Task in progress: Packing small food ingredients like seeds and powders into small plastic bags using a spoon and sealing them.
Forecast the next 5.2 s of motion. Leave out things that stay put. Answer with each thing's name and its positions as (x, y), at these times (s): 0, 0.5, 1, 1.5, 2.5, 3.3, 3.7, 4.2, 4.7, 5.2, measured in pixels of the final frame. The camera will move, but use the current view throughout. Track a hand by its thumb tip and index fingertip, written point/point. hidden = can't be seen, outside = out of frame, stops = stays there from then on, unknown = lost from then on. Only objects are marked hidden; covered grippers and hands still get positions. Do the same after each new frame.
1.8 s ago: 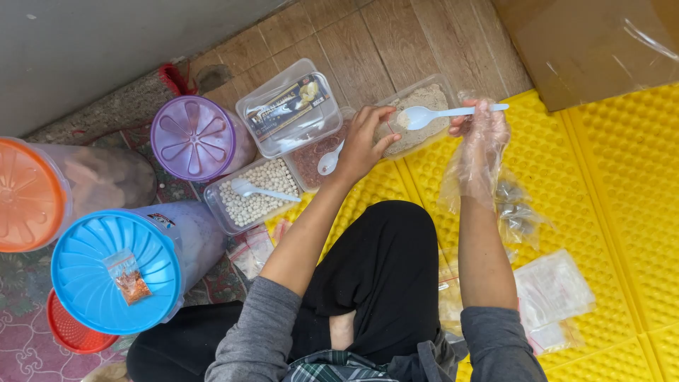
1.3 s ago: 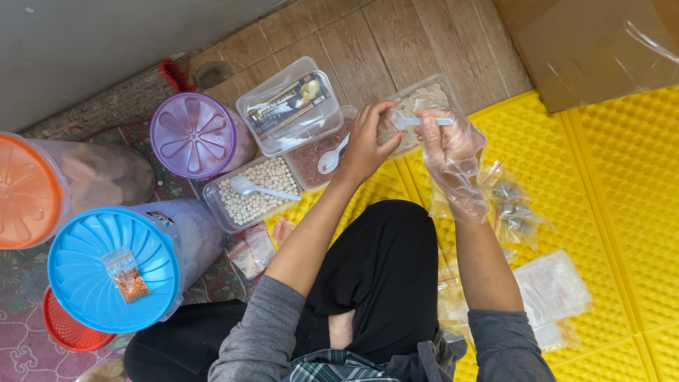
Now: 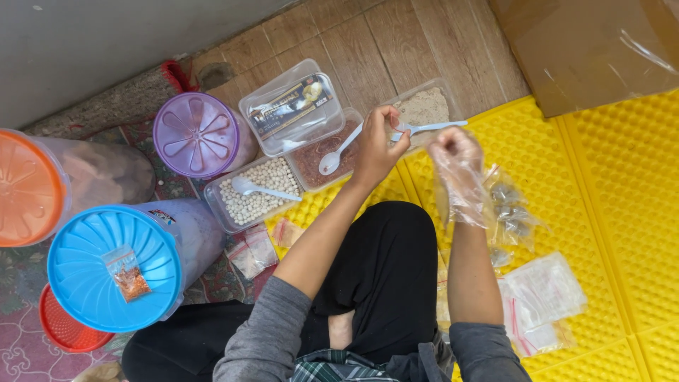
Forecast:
small zip bag of beige powder: (390, 131) (366, 155) (297, 230) (307, 226) (301, 219) outside outside outside outside outside
clear plastic powder tub lid: (292, 108) (292, 108) (288, 111) (454, 105) (414, 126) stops
left hand: (407, 134)/(397, 115) (387, 160)/(372, 139) (319, 231)/(300, 212) (328, 227)/(310, 207) (326, 219)/(300, 198) (177, 378)/(182, 369) outside outside outside outside
right hand: (428, 149)/(432, 148) (427, 144)/(426, 129) (330, 122)/(337, 130) (485, 126)/(484, 128) (386, 158)/(387, 153) outside outside outside outside outside

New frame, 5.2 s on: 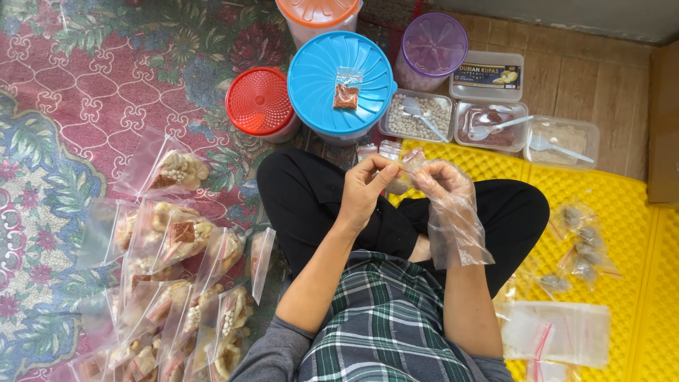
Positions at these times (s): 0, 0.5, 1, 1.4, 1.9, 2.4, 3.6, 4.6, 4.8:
small zip bag of beige powder: (399, 180) (403, 188) (402, 188) (409, 175) (401, 169) (351, 90) (350, 81) stops
small clear zip bag for seeds: hidden hidden hidden hidden hidden hidden hidden (384, 176) (401, 178)
left hand: (397, 166)/(400, 168) (413, 175)/(409, 171) (409, 171)/(408, 170) (408, 187)/(401, 180) (402, 170)/(398, 165) (350, 92)/(346, 87) (369, 161)/(356, 150) (389, 170)/(386, 169) (399, 174)/(400, 170)
right hand: (411, 174)/(416, 176) (407, 179)/(413, 177) (410, 174)/(417, 181) (421, 162)/(425, 165) (397, 177)/(409, 172) (406, 135)/(404, 127) (447, 156)/(444, 157) (416, 169)/(421, 157) (403, 171)/(404, 172)

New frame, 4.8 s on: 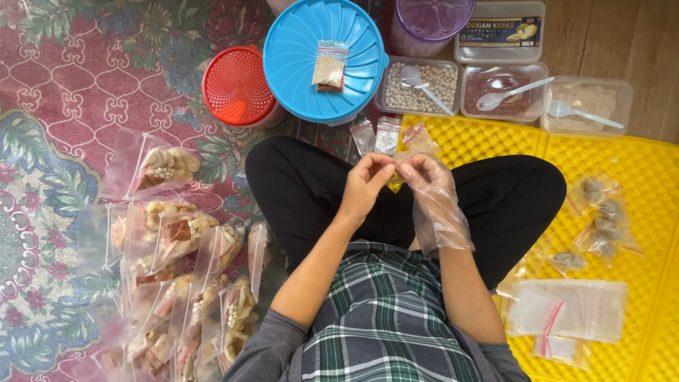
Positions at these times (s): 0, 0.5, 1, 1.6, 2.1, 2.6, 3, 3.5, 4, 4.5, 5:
small clear zip bag for seeds: (395, 170) (405, 190) (404, 191) (402, 176) (405, 161) (406, 170) (400, 166) (401, 165) (400, 167) (402, 170) (400, 198)
left hand: (392, 165)/(393, 160) (396, 179)/(399, 175) (395, 185)/(397, 178) (392, 178)/(391, 179) (399, 173)/(398, 174) (397, 172)/(395, 176) (399, 174)/(402, 175) (399, 174)/(400, 176) (397, 174)/(400, 176) (403, 182)/(406, 183) (397, 186)/(399, 186)
right hand: (396, 163)/(397, 163) (400, 187)/(406, 188) (398, 186)/(404, 187) (403, 171)/(423, 143) (404, 174)/(407, 169) (413, 173)/(415, 179) (401, 170)/(400, 165) (404, 169)/(405, 171) (406, 173)/(406, 169) (412, 178)/(409, 178) (399, 184)/(401, 173)

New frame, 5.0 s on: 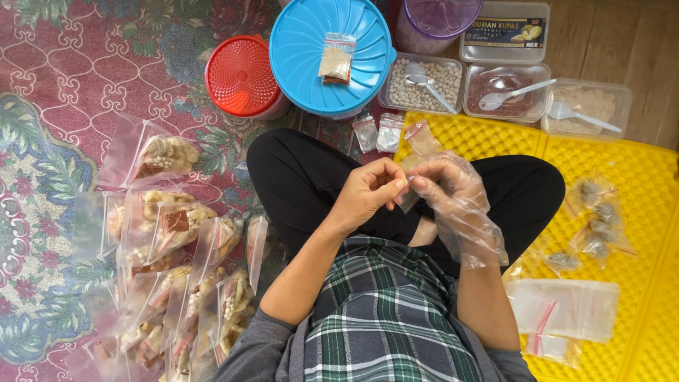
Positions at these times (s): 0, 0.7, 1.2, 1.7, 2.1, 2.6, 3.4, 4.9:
small clear zip bag for seeds: (408, 193) (411, 197) (415, 194) (414, 185) (412, 184) (406, 201) (415, 188) (410, 168)
left hand: (405, 181)/(407, 181) (405, 203)/(412, 178) (415, 201)/(408, 180) (410, 201)/(410, 185) (407, 199)/(408, 180) (396, 183)/(397, 180) (408, 198)/(410, 193) (404, 176)/(403, 180)
right hand: (409, 179)/(411, 168) (412, 186)/(424, 175) (404, 182)/(417, 179) (416, 187)/(417, 190) (412, 191)/(417, 193) (411, 195)/(419, 158) (407, 193)/(412, 190) (420, 170)/(420, 185)

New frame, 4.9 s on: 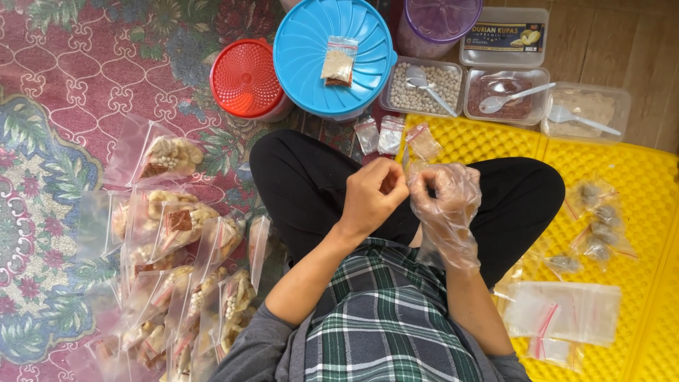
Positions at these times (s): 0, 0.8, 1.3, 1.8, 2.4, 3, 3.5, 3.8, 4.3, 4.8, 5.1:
clear plastic seed tub lid: (422, 87) (422, 87) (422, 87) (422, 87) (443, 88) (522, 86) stops
pale blue plastic seed spoon: (428, 89) (428, 89) (428, 89) (428, 89) (428, 89) (428, 89) (444, 71) (441, 70) (439, 69) (475, 73) (460, 84)
small clear zip bag for seeds: (408, 168) (400, 185) (401, 185) (387, 134) (395, 128) (395, 121) (394, 121) (393, 122) (393, 121) (396, 120) (412, 100)
left hand: (403, 176)/(402, 179) (414, 200)/(412, 165) (406, 193)/(407, 171) (399, 146)/(395, 124) (408, 141)/(405, 118) (406, 122)/(399, 107) (410, 122)/(399, 107) (409, 123)/(398, 108) (409, 125)/(397, 109) (410, 128)/(399, 106) (424, 109)/(417, 82)
right hand: (418, 169)/(418, 184) (409, 179)/(412, 183) (402, 182)/(404, 179) (451, 127)/(452, 116) (470, 117)/(469, 125) (459, 111)/(465, 108) (462, 85)/(474, 87) (450, 80)/(453, 79) (439, 65)/(439, 67) (487, 73)/(484, 74) (472, 82)/(466, 80)

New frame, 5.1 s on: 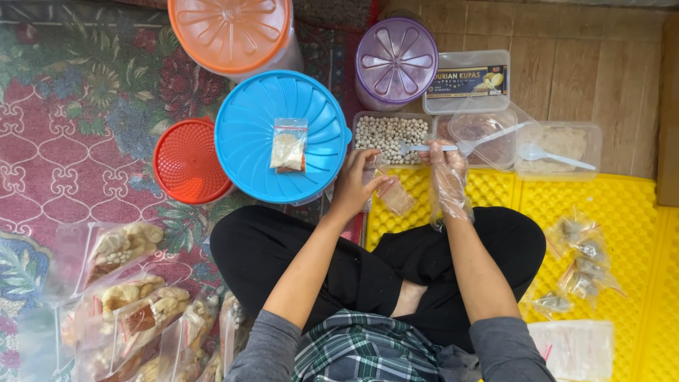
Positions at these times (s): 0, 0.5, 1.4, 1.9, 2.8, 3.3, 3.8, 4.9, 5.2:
pale blue plastic seed spoon: (424, 149) (438, 143) (434, 137) (419, 144) (427, 140) (403, 146) (399, 148) (411, 148) (425, 146)
small clear zip bag for seeds: (376, 170) (381, 151) (377, 151) (373, 147) (380, 151) (380, 152) (379, 152) (369, 147) (370, 147)
left hand: (390, 179)/(378, 151) (394, 158)/(383, 134) (391, 156)/(377, 132) (389, 149)/(372, 127) (395, 159)/(382, 133) (395, 159)/(381, 134) (394, 158)/(381, 133) (386, 150)/(368, 125) (387, 152)/(370, 125)
right hand: (436, 143)/(430, 140) (462, 141)/(453, 139) (451, 136)/(443, 134) (440, 140)/(432, 139) (453, 132)/(444, 133) (411, 137)/(409, 141) (405, 145)/(405, 146) (427, 144)/(422, 142) (451, 144)/(442, 143)

